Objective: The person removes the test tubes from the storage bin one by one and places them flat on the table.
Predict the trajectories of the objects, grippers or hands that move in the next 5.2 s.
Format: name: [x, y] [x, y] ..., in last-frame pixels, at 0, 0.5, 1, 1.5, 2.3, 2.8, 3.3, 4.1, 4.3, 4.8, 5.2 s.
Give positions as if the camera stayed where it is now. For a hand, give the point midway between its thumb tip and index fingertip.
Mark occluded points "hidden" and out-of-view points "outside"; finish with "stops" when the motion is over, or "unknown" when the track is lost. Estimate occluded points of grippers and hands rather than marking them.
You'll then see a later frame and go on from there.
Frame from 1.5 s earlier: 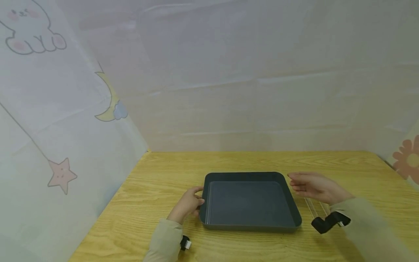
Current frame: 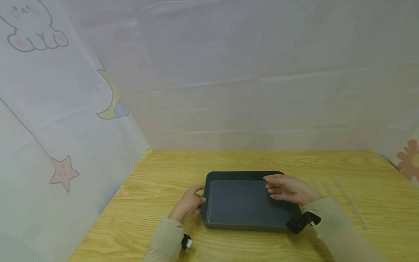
clear test tube: [210, 202] [210, 202] [210, 202] [210, 202] [210, 202] [210, 202] [211, 201] [221, 197] [224, 197] [231, 197] [236, 197]
right hand: [270, 180] [260, 181] [248, 182] [242, 184] [228, 188] [220, 190] [214, 195] [221, 188] [225, 187] [231, 187] [235, 187]

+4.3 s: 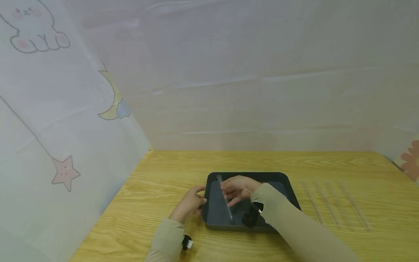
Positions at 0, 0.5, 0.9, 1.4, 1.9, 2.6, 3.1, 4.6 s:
clear test tube: [225, 198] [232, 198] [237, 198] [244, 197] [248, 199] [254, 197] [259, 197] [274, 200]
right hand: [226, 188] [232, 188] [236, 188] [243, 187] [246, 188] [252, 185] [257, 185] [271, 187]

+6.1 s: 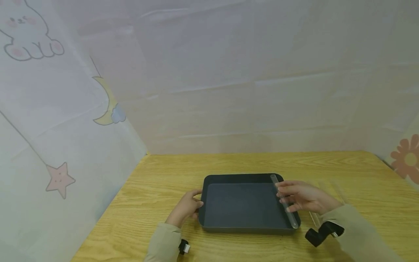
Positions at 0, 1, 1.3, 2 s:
clear test tube: [284, 201] [296, 201] [305, 202] [326, 205]
right hand: [279, 188] [294, 187] unknown

